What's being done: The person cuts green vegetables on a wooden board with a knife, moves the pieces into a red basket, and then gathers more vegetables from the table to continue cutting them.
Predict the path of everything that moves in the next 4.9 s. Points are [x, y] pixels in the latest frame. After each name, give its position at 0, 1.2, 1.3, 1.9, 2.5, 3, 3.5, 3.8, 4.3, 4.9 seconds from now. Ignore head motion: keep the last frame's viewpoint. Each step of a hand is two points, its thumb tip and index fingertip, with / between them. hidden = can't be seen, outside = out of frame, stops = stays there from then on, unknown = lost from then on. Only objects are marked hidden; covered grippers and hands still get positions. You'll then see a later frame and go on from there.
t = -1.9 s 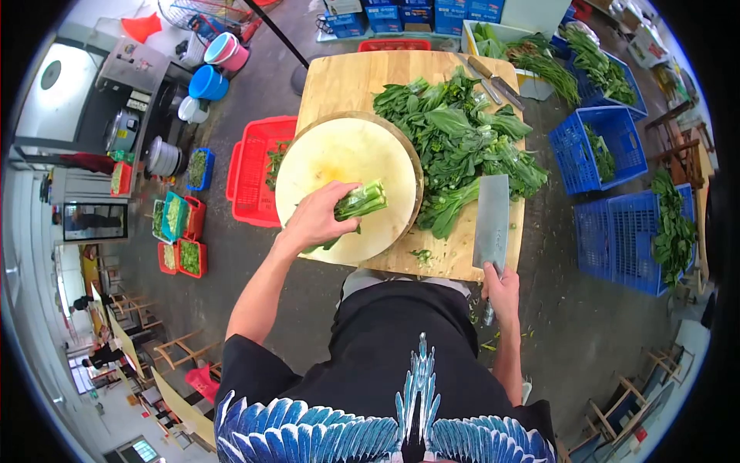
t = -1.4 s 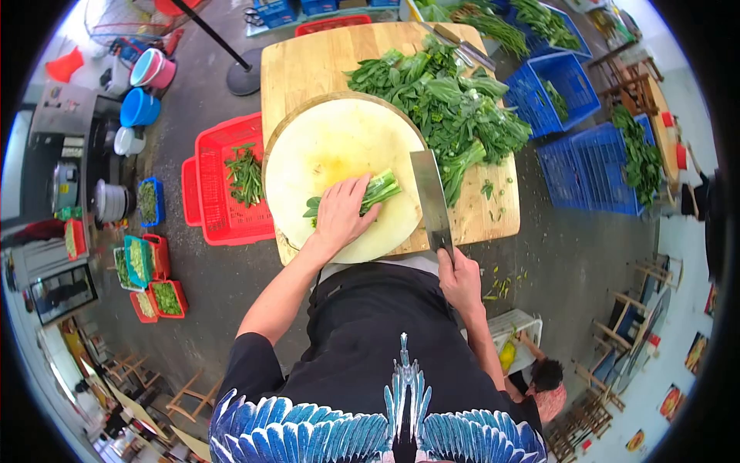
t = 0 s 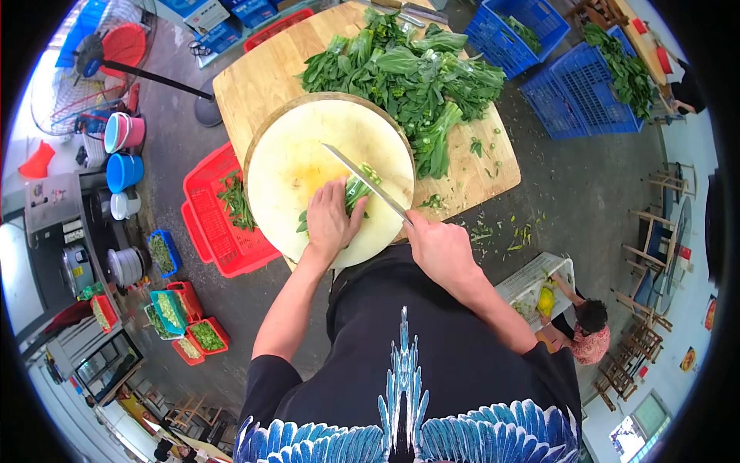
steel cleaver: [370, 185] [359, 176] [359, 176] [350, 159] [407, 154] [351, 170] [345, 166] [340, 163] [356, 117] [323, 141]
bunch of leafy greens: [342, 197] [340, 197] [340, 197] [343, 202] [316, 189] [315, 186] [313, 185] [313, 184] [312, 188] [317, 184]
left hand: [362, 199]/[345, 180] [362, 199]/[343, 179] [362, 200]/[343, 180] [365, 208]/[345, 183] [326, 220]/[326, 189] [339, 214]/[310, 193] [342, 214]/[304, 193] [341, 213]/[305, 192] [339, 216]/[302, 204] [339, 216]/[332, 215]
right hand: [408, 227]/[414, 219] [401, 216]/[405, 213] [402, 215]/[406, 213] [384, 190]/[390, 194] [429, 189]/[432, 198] [374, 210]/[375, 218] [364, 205]/[364, 210] [358, 203]/[358, 202] [379, 160]/[380, 169] [357, 169]/[350, 143]

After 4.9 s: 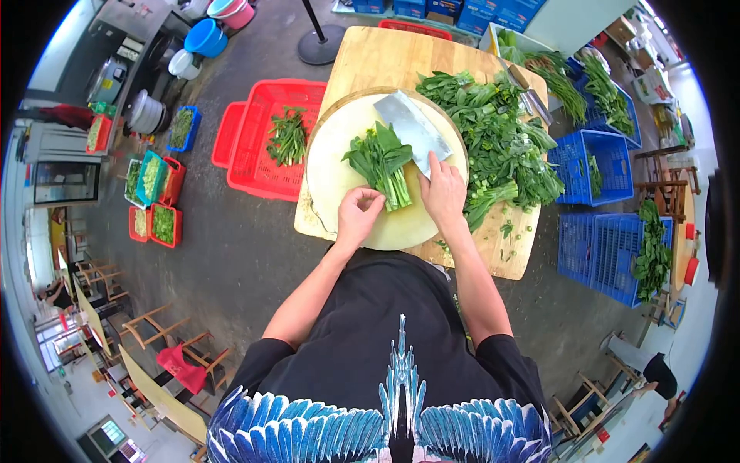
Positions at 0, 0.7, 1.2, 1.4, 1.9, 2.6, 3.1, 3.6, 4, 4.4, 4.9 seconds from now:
bunch of leafy greens: [383, 163] [373, 162] [355, 173] [358, 172] [362, 174] [373, 173] [375, 168] [374, 172] [374, 160] [372, 168] [377, 167]
clear plastic band: hidden hidden [374, 195] [382, 196] [387, 200] [424, 199] hidden hidden hidden hidden hidden
left hand: [381, 200]/[374, 195] [389, 184]/[361, 176] [370, 166]/[380, 168] [380, 171]/[383, 168] [381, 172]/[382, 170] [378, 172]/[395, 171] [375, 177]/[396, 158] [384, 185]/[394, 170] [377, 176]/[380, 165] [369, 181]/[359, 172] [354, 187]/[341, 174]
right hand: [422, 175]/[433, 153] [391, 196]/[395, 181] [387, 209]/[386, 196] [395, 210]/[393, 201] [402, 211]/[396, 196] [448, 187]/[439, 184] [481, 227]/[479, 221] [457, 231]/[459, 219] [405, 194]/[404, 187] [416, 192]/[413, 188] [416, 201]/[418, 194]

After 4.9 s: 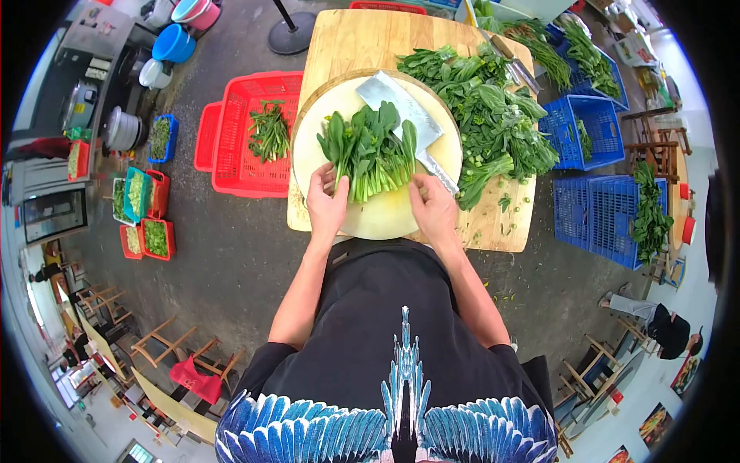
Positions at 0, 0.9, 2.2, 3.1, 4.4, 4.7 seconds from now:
steel cleaver: [407, 119] [407, 119] [407, 119] [407, 119] [436, 101] [455, 118]
small green leaf: hidden [436, 182] [558, 213] hidden hidden hidden
left hand: [345, 178]/[330, 166] [362, 175]/[351, 169] [334, 180]/[326, 172] [334, 180]/[332, 174] [347, 179]/[337, 168] [344, 172]/[337, 161]
right hand: [412, 186]/[414, 178] [435, 199]/[424, 194] [562, 223]/[556, 221] [545, 238]/[546, 232] [441, 165]/[454, 152] [446, 192]/[453, 181]

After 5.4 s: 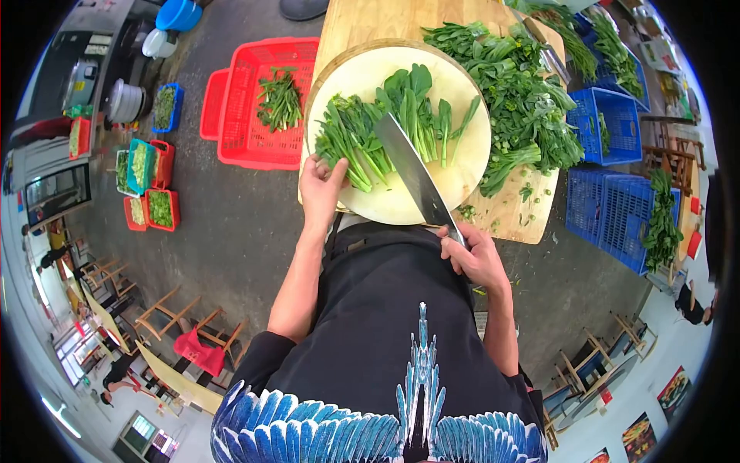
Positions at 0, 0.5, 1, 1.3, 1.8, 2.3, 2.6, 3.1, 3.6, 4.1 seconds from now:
steel cleaver: [416, 179] [425, 179] [438, 183] [498, 188] [534, 215] [532, 228] [538, 240] [535, 201] [496, 180] [499, 187]
left hand: [347, 160]/[336, 151] [345, 161]/[329, 150] [347, 153]/[317, 128] [345, 149]/[323, 130] [420, 163]/[424, 150] [492, 159]/[488, 154] [494, 161]/[490, 155] [425, 138]/[413, 130] [444, 145]/[433, 132] [454, 121]/[441, 114]
right hand: [445, 240]/[440, 236] [446, 242]/[443, 239] [453, 250]/[449, 245] [490, 254]/[486, 248] [513, 262]/[512, 255] [516, 274]/[515, 268] [519, 281]/[517, 275] [521, 253]/[520, 247] [494, 245]/[491, 236] [493, 250]/[490, 241]

